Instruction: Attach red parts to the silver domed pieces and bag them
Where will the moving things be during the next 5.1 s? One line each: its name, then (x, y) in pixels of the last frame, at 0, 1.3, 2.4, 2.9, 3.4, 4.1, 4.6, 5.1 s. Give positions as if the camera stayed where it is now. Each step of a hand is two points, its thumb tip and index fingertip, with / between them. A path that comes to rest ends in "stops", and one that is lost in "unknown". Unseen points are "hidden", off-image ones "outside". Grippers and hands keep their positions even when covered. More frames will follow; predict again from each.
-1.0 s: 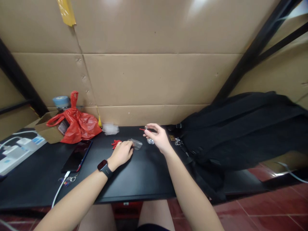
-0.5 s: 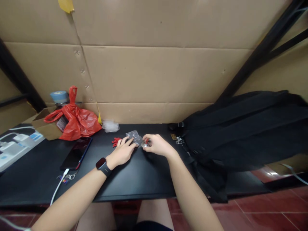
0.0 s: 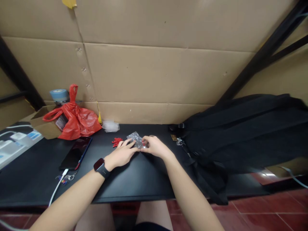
small clear plastic bag: (135, 139) (133, 140) (135, 143) (135, 140) (134, 146) (134, 145) (134, 145) (131, 142)
silver domed piece with red parts: (144, 144) (136, 144) (135, 140) (136, 141) (135, 146) (134, 145) (135, 146) (133, 141)
left hand: (134, 152)/(141, 151) (133, 158)/(136, 147) (133, 154)/(134, 147) (130, 144)/(130, 146) (129, 146)/(129, 147) (127, 143)/(130, 137) (128, 145)/(132, 141) (115, 136)/(118, 134)
right hand: (141, 150)/(141, 144) (136, 151)/(136, 142) (143, 146)/(136, 145) (141, 142)/(140, 141) (140, 147)/(135, 145) (139, 143)/(138, 138) (140, 147)/(136, 144) (136, 149)/(133, 146)

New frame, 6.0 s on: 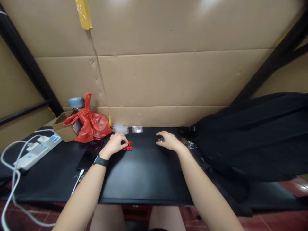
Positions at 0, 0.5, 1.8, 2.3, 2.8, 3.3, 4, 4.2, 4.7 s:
silver domed piece: (161, 139) (162, 141) (138, 139) (139, 139) (141, 144) (147, 151) stops
silver domed piece: hidden hidden hidden hidden hidden hidden (162, 141) (153, 137) (139, 139)
small red plastic part: hidden hidden (135, 139) (137, 139) (144, 144) (147, 150) (147, 150) (147, 150) hidden
small red plastic part: hidden hidden hidden hidden hidden (130, 146) (133, 141) (135, 140) (137, 139)
left hand: (128, 145)/(128, 145) (127, 144)/(127, 147) (137, 140)/(138, 141) (137, 140)/(138, 140) (130, 134)/(130, 135) (131, 149)/(129, 148) (133, 142)/(134, 141) (135, 140)/(135, 141) (138, 140)/(139, 141)
right hand: (158, 143)/(156, 136) (162, 145)/(159, 139) (138, 146)/(140, 135) (139, 144)/(140, 139) (144, 142)/(145, 145) (152, 145)/(153, 144) (162, 145)/(159, 140) (153, 143)/(151, 135) (138, 146)/(140, 135)

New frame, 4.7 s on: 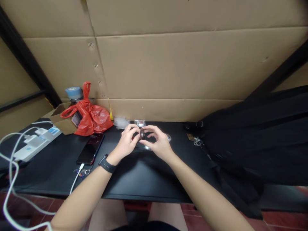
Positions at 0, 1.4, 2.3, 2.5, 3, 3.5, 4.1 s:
silver domed piece: (147, 147) (147, 147) (145, 136) (144, 136) (147, 136) (154, 139) (163, 136)
silver domed piece: (142, 134) (144, 140) (143, 135) (143, 136) (146, 136) (152, 140) (162, 137)
small red plastic part: (140, 133) (146, 138) (141, 135) (141, 135) (143, 136) (149, 138) hidden
left hand: (140, 134)/(142, 136) (145, 141)/(146, 139) (141, 135)/(141, 136) (141, 136)/(142, 136) (136, 134)/(134, 134) (121, 128)/(123, 124) (149, 148)/(148, 138)
right hand: (140, 142)/(143, 129) (147, 136)/(147, 140) (144, 136)/(145, 136) (145, 135)/(145, 130) (144, 142)/(144, 133) (150, 146)/(152, 141) (160, 141)/(161, 134)

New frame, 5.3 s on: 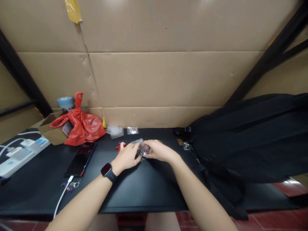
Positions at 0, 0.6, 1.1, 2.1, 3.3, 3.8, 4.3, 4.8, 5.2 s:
small clear plastic bag: (138, 144) (140, 148) (140, 146) (141, 144) (138, 147) (146, 131) (144, 130) stops
silver domed piece: (145, 150) (141, 146) (138, 142) (142, 144) (139, 147) hidden hidden hidden hidden
silver domed piece: hidden hidden hidden hidden hidden hidden (158, 143) (156, 138) (138, 141)
left hand: (141, 156)/(142, 145) (140, 156)/(142, 142) (131, 153)/(138, 150) (135, 148)/(135, 153) (134, 148)/(136, 148) (118, 138)/(121, 138) (122, 146)/(123, 145) (123, 144)/(123, 146) (129, 140)/(129, 141)
right hand: (147, 157)/(143, 149) (142, 145)/(141, 143) (152, 148)/(144, 148) (148, 145)/(148, 148) (143, 150)/(140, 147) (146, 136)/(146, 133) (157, 147)/(154, 140) (154, 142)/(153, 137) (138, 145)/(137, 135)

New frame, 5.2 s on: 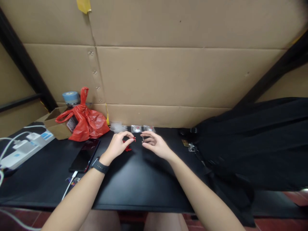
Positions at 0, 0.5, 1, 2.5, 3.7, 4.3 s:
silver domed piece: (143, 139) (139, 140) (138, 141) (138, 141) (136, 141) (144, 154)
small red plastic part: (134, 139) (138, 141) (138, 143) (139, 142) (140, 140) (144, 151)
left hand: (134, 139)/(134, 139) (137, 140)/(137, 141) (138, 142)/(138, 143) (138, 141)/(139, 143) (138, 146)/(139, 139) (142, 149)/(143, 147)
right hand: (143, 144)/(142, 134) (141, 147)/(141, 132) (140, 148)/(141, 134) (141, 144)/(140, 142) (144, 138)/(143, 141) (158, 144)/(157, 139)

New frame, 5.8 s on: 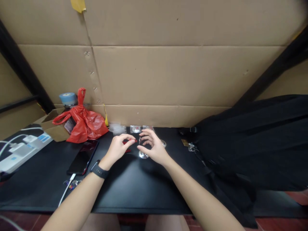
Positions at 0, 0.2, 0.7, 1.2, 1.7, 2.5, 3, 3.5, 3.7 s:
silver domed piece: (143, 155) (143, 155) (143, 155) (143, 155) (143, 155) (138, 146) (139, 145) (143, 142) (145, 141)
silver domed piece: (140, 141) (138, 141) (137, 141) (139, 142) (134, 147) (135, 145) (136, 144) (142, 142) (144, 141)
small red plastic part: (134, 140) (136, 140) (135, 140) (137, 141) (138, 146) (134, 143) (136, 144) (139, 143) (141, 142)
left hand: (135, 141)/(135, 141) (135, 140)/(136, 142) (136, 140)/(137, 142) (136, 141)/(137, 142) (139, 149)/(140, 146) (133, 143)/(134, 144) (136, 144)/(137, 145) (123, 140)/(123, 140) (119, 141)/(121, 139)
right hand: (138, 148)/(142, 132) (136, 149)/(141, 133) (135, 151)/(139, 137) (140, 141)/(139, 146) (140, 143)/(140, 147) (140, 145)/(140, 147) (139, 144)/(138, 138) (140, 147)/(140, 139) (143, 146)/(142, 137)

